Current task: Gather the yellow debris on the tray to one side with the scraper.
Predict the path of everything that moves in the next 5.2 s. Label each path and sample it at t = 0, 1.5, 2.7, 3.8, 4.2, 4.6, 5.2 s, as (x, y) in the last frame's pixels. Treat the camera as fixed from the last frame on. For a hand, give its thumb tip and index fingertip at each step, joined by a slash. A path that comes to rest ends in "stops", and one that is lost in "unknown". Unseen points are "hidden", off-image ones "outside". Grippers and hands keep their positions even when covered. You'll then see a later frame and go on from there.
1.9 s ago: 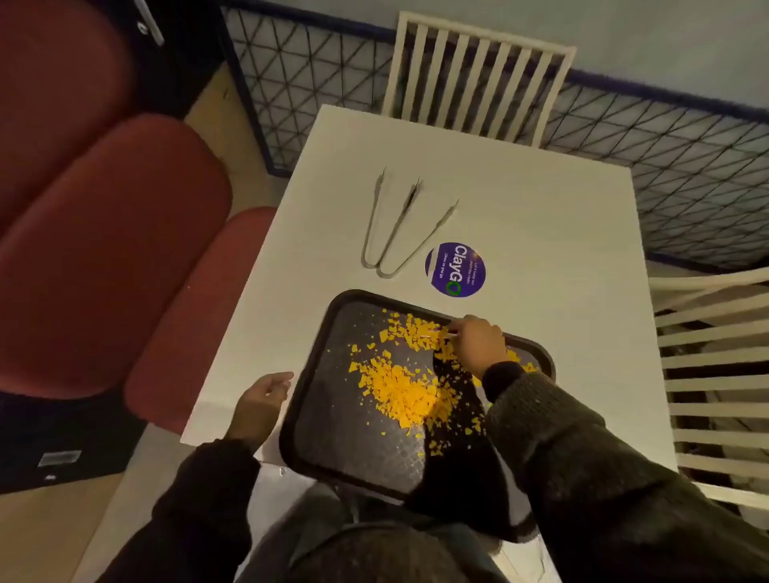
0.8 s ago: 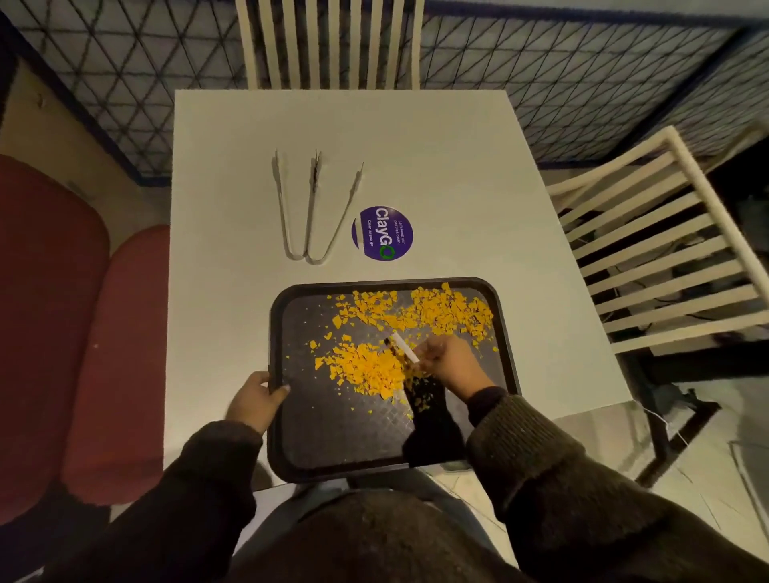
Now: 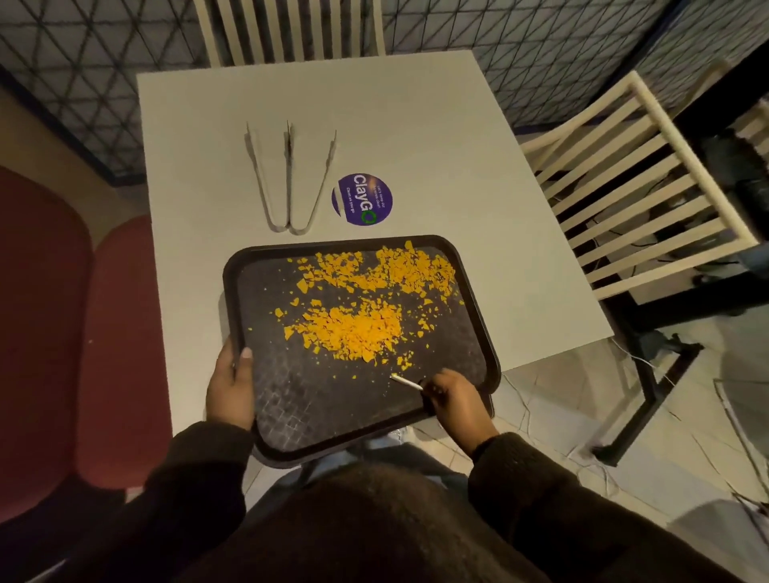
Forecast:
dark brown serving tray: (358, 343) (366, 357) stops
small white scraper: (407, 382) (411, 392) (447, 345) (412, 311) (396, 387) (403, 319) (390, 375)
left hand: (245, 349)/(244, 328) (246, 382)/(234, 361) stops
right hand: (428, 390)/(426, 398) (431, 398)/(424, 398) (464, 351)/(459, 351) (430, 317)/(422, 316) (419, 393)/(413, 395) (416, 331)/(413, 334) (411, 385)/(405, 386)

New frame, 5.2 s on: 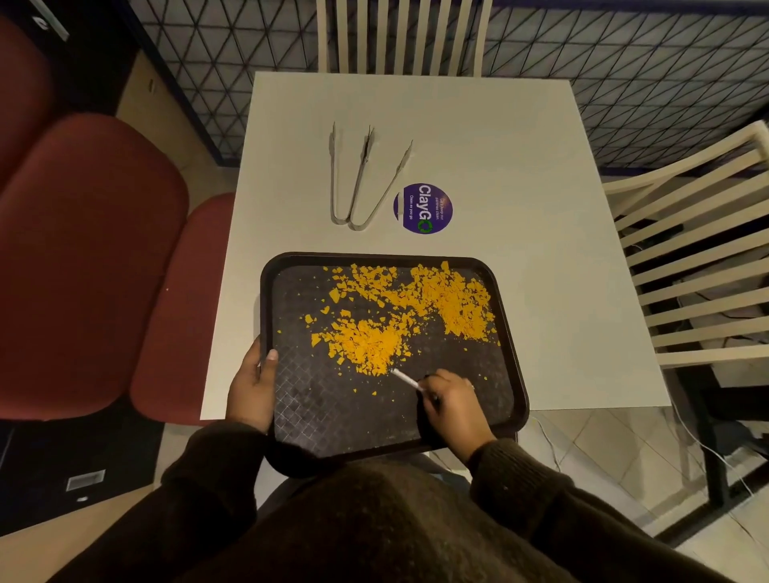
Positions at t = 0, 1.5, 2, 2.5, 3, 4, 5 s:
small white scraper: (407, 380) (409, 334) (383, 355) (389, 345) (386, 339) (408, 300) (444, 316)
yellow debris: (401, 315) (406, 307) (408, 305) (409, 304) (413, 304) (419, 296) (426, 291)
right hand: (425, 395)/(419, 395) (420, 351)/(415, 343) (398, 370)/(394, 368) (406, 360)/(398, 358) (403, 353)/(395, 348) (420, 316)/(414, 312) (463, 328)/(454, 325)

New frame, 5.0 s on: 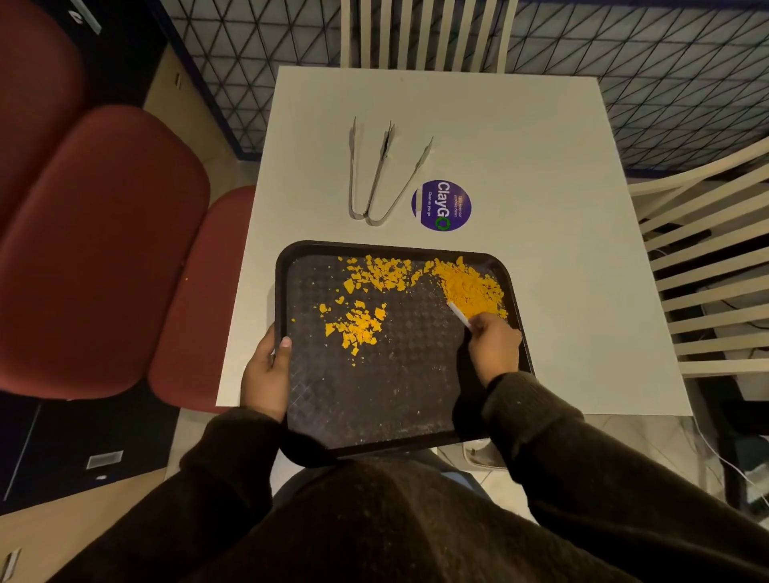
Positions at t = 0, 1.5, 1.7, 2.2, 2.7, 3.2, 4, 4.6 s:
small white scraper: (459, 314) (389, 432) (412, 392) (443, 380) (478, 340) (382, 381) (360, 334) (362, 306)
right hand: (478, 327)/(469, 324) (420, 436)/(401, 431) (434, 408)/(424, 402) (466, 388)/(454, 387) (495, 348)/(487, 348) (404, 386)/(396, 386) (376, 352)/(367, 340) (370, 324)/(369, 310)

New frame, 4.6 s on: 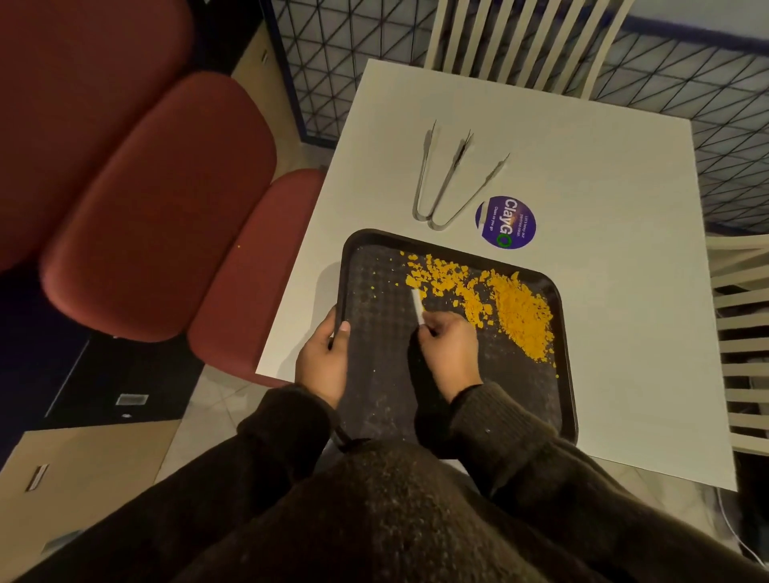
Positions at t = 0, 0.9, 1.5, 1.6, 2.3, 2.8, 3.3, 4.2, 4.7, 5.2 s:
small white scraper: (418, 307) (422, 275) (390, 252) (410, 257) (407, 326) (457, 308) (468, 326) (435, 268) (468, 284) (466, 313)
yellow debris: (495, 302) (502, 304) (504, 301) (503, 300) (507, 303) (510, 305) (508, 303) (516, 304) stops
right hand: (424, 326)/(423, 312) (425, 291)/(424, 284) (396, 267)/(392, 262) (416, 272)/(415, 267) (424, 344)/(414, 337) (470, 326)/(463, 317) (490, 334)/(481, 333) (441, 284)/(437, 278) (470, 299)/(468, 295) (476, 330)/(470, 324)

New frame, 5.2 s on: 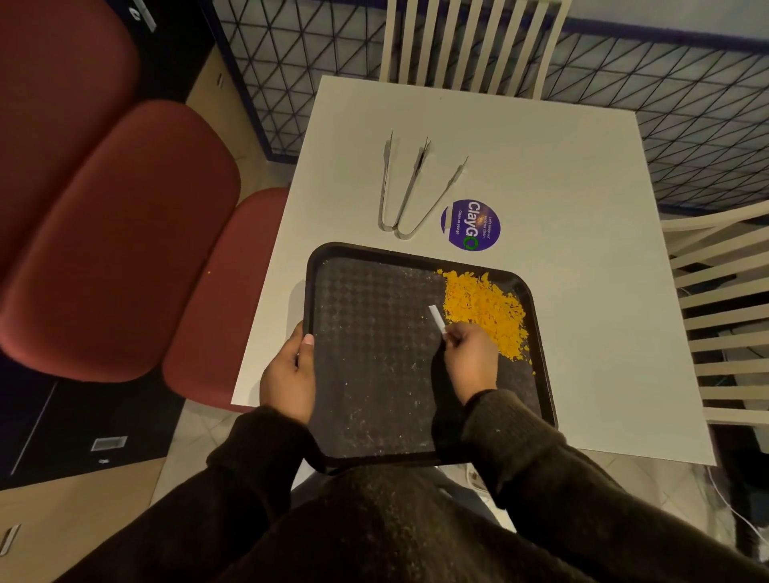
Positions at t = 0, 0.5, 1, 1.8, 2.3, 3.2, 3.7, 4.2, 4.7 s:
small white scraper: (437, 320) (423, 349) (466, 317) (461, 288) (433, 281) (444, 310) (459, 350) (483, 337) (507, 363)
right hand: (449, 336)/(442, 331) (443, 359)/(432, 354) (485, 332)/(473, 327) (461, 305)/(457, 304) (438, 299)/(433, 293) (452, 328)/(447, 320) (479, 363)/(467, 358) (508, 349)/(495, 349) (525, 372)/(516, 367)

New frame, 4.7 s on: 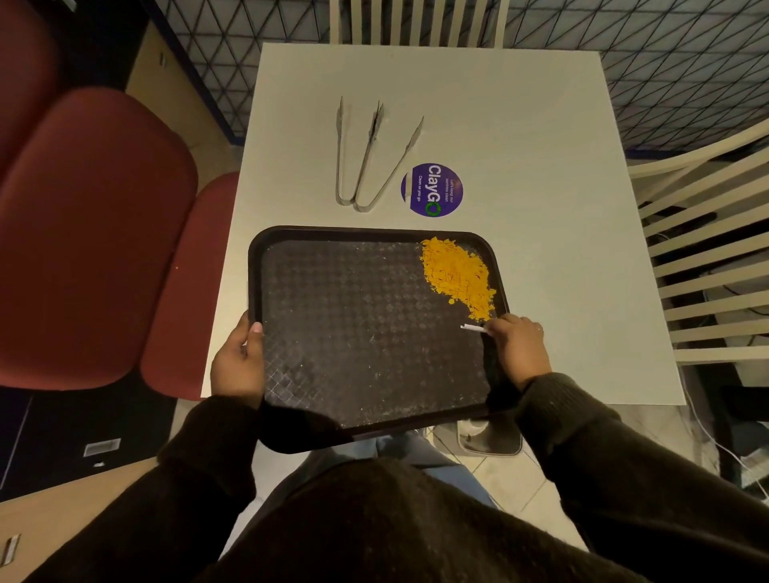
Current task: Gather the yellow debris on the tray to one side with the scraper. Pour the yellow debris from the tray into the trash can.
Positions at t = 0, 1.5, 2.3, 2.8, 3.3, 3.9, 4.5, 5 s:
dark brown serving tray: (379, 331) (398, 366) (440, 534) outside outside (542, 527) (534, 514) (534, 505)
small white scraper: (475, 328) (486, 318) (521, 444) (613, 548) (571, 522) (539, 453) (524, 442) (519, 443)
yellow debris: (458, 274) (460, 287) (479, 427) (568, 547) (543, 531) (525, 464) (510, 453) (507, 458)
left hand: (254, 326)/(253, 314) (278, 385)/(289, 381) outside outside outside (476, 563)/(478, 555) (459, 551)/(456, 538) (461, 547)/(461, 535)
right hand: (494, 335)/(485, 331) (470, 346)/(472, 365) outside/(501, 576) outside outside (604, 553)/(591, 554) (596, 531)/(585, 532) (592, 514)/(587, 501)

